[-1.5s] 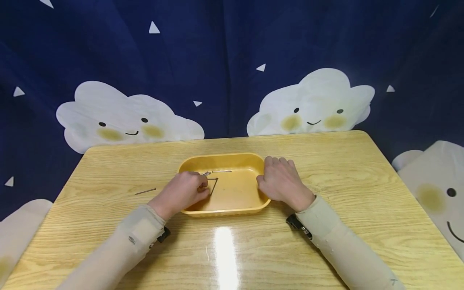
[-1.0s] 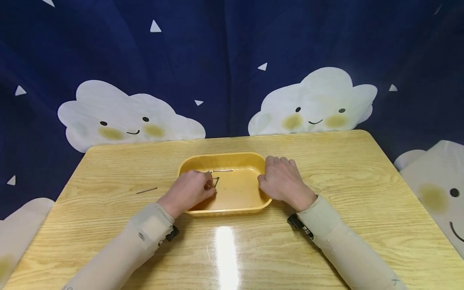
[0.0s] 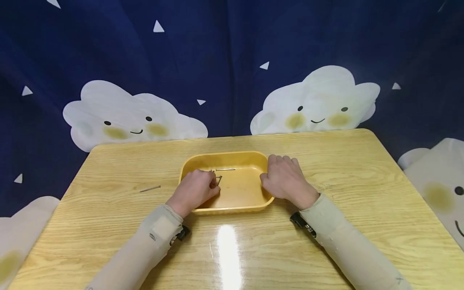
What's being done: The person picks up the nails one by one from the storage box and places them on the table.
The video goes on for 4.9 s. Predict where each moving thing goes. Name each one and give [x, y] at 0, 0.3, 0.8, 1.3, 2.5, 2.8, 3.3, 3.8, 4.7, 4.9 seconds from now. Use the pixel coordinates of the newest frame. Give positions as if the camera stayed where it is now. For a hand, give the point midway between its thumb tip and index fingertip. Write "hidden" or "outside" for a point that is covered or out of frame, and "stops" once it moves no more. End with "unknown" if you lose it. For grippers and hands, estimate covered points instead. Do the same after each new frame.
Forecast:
long metal nail: [218, 183] [218, 183] [217, 184] [220, 185] [222, 189] [222, 188] [220, 188] [218, 187] [211, 183] [208, 182]
left hand: [218, 188] [217, 189] [215, 192] [215, 195] [212, 196] [213, 196] [210, 193] [209, 193] [204, 187] [201, 187]

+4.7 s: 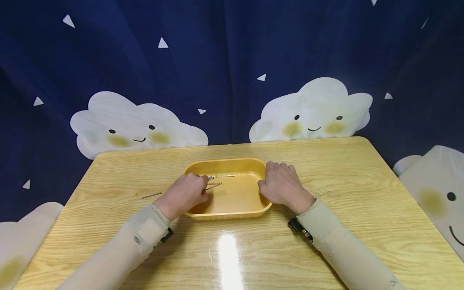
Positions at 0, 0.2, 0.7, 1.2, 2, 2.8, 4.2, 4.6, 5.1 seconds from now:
long metal nail: [211, 188] [208, 187] [203, 185] [195, 184] [185, 180] [172, 179] [164, 193] stops
left hand: [204, 192] [201, 191] [195, 190] [186, 189] [174, 188] [161, 186] [154, 200] stops

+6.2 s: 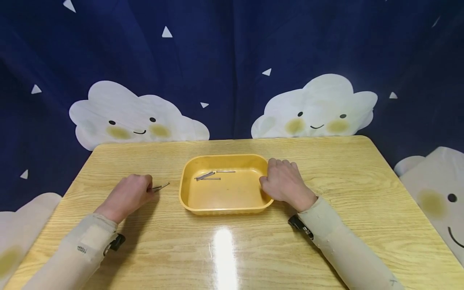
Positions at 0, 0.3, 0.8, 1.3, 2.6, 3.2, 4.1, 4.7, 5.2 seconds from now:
left hand: [154, 193] [155, 189] [157, 183] [162, 178] [182, 171] [195, 174] [207, 178] stops

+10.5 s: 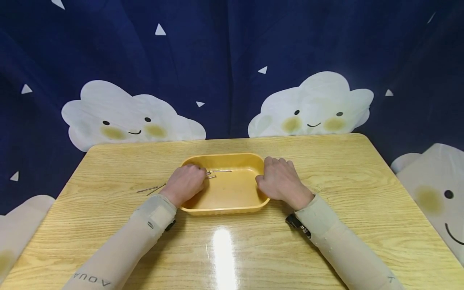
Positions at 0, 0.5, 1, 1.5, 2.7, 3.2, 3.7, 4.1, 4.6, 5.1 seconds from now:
long metal nail: [210, 178] [211, 178] [212, 176] [208, 174] [197, 170] [190, 167] [182, 167] [173, 168] [167, 168] [161, 171]
left hand: [203, 179] [203, 179] [204, 178] [200, 178] [187, 175] [181, 172] [171, 173] [162, 175] [160, 175] [157, 179]

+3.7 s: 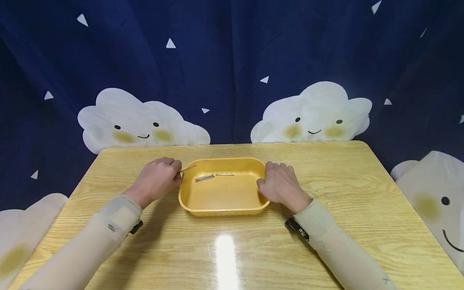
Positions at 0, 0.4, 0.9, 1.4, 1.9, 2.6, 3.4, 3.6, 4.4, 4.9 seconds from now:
long metal nail: [187, 168] [179, 170] [173, 170] [167, 172] [166, 177] [166, 185] [164, 188] stops
left hand: [177, 174] [168, 176] [166, 176] [163, 180] [159, 184] [161, 192] [157, 197] stops

